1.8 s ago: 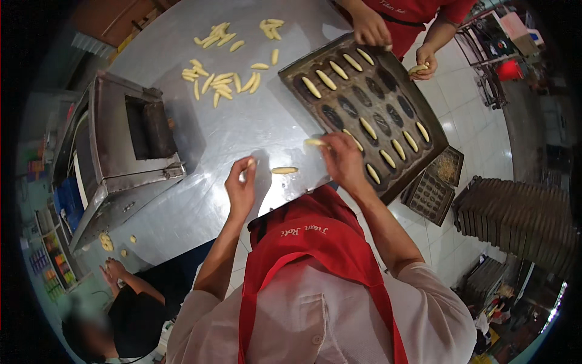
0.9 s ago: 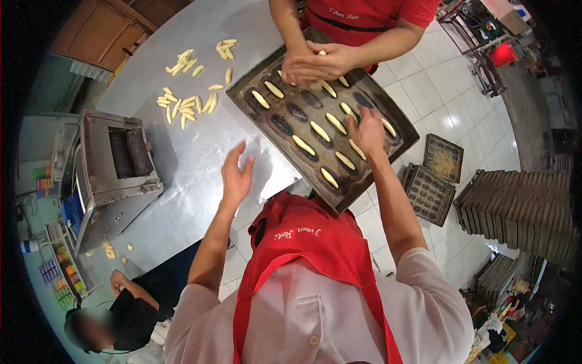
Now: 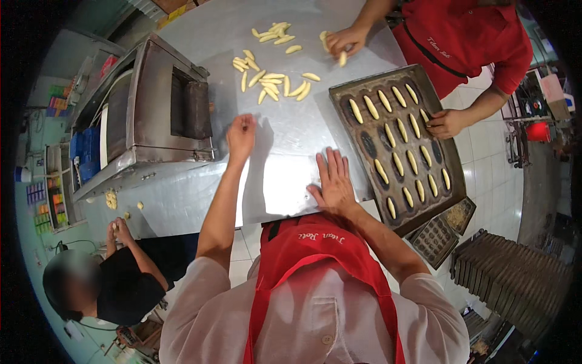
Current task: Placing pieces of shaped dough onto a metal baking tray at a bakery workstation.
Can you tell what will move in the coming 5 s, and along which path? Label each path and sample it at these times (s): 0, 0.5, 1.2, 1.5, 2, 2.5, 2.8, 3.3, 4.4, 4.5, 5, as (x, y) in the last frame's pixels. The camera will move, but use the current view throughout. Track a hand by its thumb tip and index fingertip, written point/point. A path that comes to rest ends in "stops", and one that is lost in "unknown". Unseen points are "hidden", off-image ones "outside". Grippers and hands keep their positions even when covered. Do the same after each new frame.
dark metal baking tray with oval marks: (435, 242) (435, 242) (435, 242) (435, 242) (435, 242) (435, 242) (435, 242) (435, 236) (479, 239) (474, 230) (420, 173)
shaped dough piece: (312, 176) (320, 177) (434, 147) (437, 149) (437, 149) (437, 149) (437, 149) hidden hidden hidden hidden
shaped dough piece: hidden hidden (253, 149) (264, 149) (271, 149) (284, 162) stops
shaped dough piece: hidden hidden (266, 157) (274, 159) (292, 152) stops
left hand: (253, 120)/(248, 117) (254, 77)/(248, 70) (256, 151)/(255, 145) (267, 151)/(264, 144) (273, 153)/(272, 139) (333, 233)/(339, 226) (313, 241)/(310, 227) (315, 279)/(311, 267) (335, 268)/(331, 262) (328, 265)/(325, 259) (289, 215)/(287, 206)
right hand: (312, 182)/(318, 153) (319, 190)/(323, 170) (434, 162)/(443, 151) (373, 170)/(381, 165) (385, 194)/(398, 185) (391, 256)/(396, 253) (399, 259)/(399, 259) (410, 221)/(409, 224) (485, 285)/(473, 284) (484, 287)/(474, 281) (444, 229)/(444, 234)

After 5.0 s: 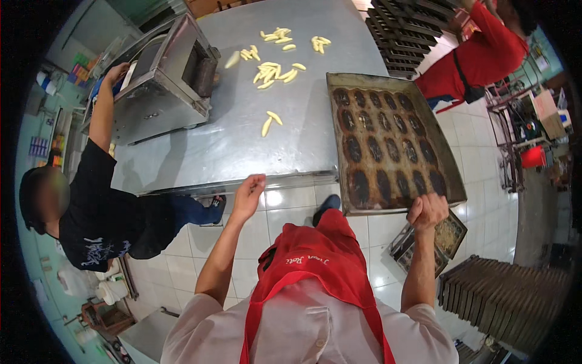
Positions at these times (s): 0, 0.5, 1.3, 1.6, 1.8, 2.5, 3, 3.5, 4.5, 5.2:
dark metal baking tray with oval marks: (391, 144) (378, 135) stops
shaped dough piece: (266, 126) (254, 135) (309, 143) (310, 148) (310, 148) (310, 149) (338, 167) (364, 186) stops
handful of shaped dough pieces: hidden (286, 76) (286, 76) (286, 76) (287, 74) (289, 93) (302, 132) (233, 116) (383, 155) (445, 157)
left hand: (264, 184)/(264, 178) (259, 145)/(253, 138) (286, 74)/(279, 81) (279, 35)/(280, 40) (285, 77)/(281, 73) (294, 105)/(292, 103) (298, 135)/(302, 135) (241, 121)/(239, 120) (376, 160)/(381, 152) (438, 165)/(439, 155)
right hand: (420, 195)/(421, 206) (378, 163)/(381, 161) (315, 153)/(317, 149) (315, 158)/(317, 151) (299, 155)/(305, 134) (318, 161)/(320, 153) (338, 165)/(344, 160) (289, 150)/(302, 125) (374, 188)/(394, 174) (426, 177)/(436, 173)

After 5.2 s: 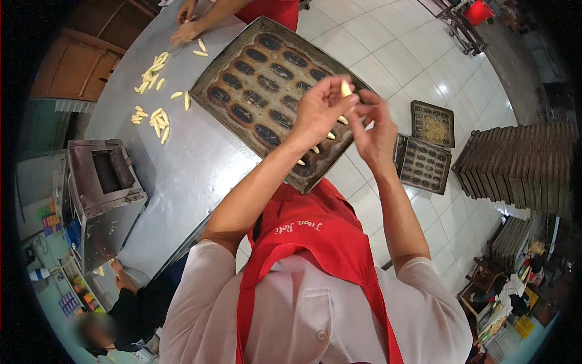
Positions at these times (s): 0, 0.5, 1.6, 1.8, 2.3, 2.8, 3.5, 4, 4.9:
left hand: (350, 97)/(348, 83) (328, 114)/(332, 110) (283, 159)/(288, 153) (288, 151)/(294, 144) (312, 123)/(318, 121) (301, 123)/(310, 115) (159, 142)/(158, 144) (151, 93)/(155, 88) (172, 127)/(168, 123)
right hand: (350, 114)/(360, 102) (347, 127)/(349, 125) (303, 169)/(306, 166) (310, 163)/(313, 157) (336, 144)/(337, 140) (341, 134)/(346, 131) (241, 175)/(237, 164) (212, 139)/(217, 126) (192, 132)/(194, 106)

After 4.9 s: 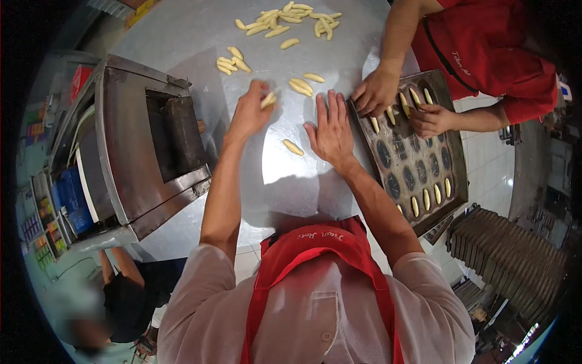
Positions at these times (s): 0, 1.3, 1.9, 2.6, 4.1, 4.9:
shaped dough piece: hidden (336, 193) (334, 182) hidden (411, 176) (411, 176)
shaped dough piece: (268, 100) (277, 199) (274, 208) (437, 161) (425, 166) (425, 166)
shaped dough piece: hidden hidden hidden hidden (268, 93) (283, 162)
left hand: (274, 107)/(268, 97) (282, 201)/(279, 188) (275, 212)/(273, 196) (439, 180)/(434, 159) (271, 95)/(257, 93) (282, 154)/(280, 149)
right hand: (306, 131)/(322, 102) (337, 204)/(341, 186) (338, 192)/(342, 174) (430, 182)/(442, 173) (313, 149)/(330, 119) (415, 172)/(420, 166)

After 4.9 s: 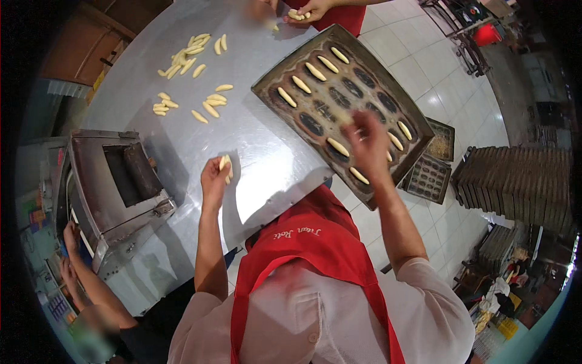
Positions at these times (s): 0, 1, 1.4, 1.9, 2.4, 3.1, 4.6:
shaped dough piece: (344, 118) (377, 111) stops
shaped dough piece: (226, 167) (242, 188) (242, 188) (242, 188) (242, 188) (276, 157) hidden
shaped dough piece: hidden hidden hidden (347, 132) (387, 102) stops
shaped dough piece: hidden hidden (201, 120) (202, 126) (214, 167) (251, 168) (244, 190)
left hand: (227, 162)/(225, 159) (226, 179)/(217, 171) (196, 123)/(188, 120) (209, 129)/(193, 117) (216, 170)/(206, 162) (252, 173)/(252, 163) (248, 191)/(247, 178)
right hand: (347, 127)/(352, 119) (262, 168)/(257, 140) (278, 183)/(275, 159) (354, 139)/(356, 132) (391, 107)/(395, 96) (283, 172)/(280, 157) (306, 216)/(305, 205)

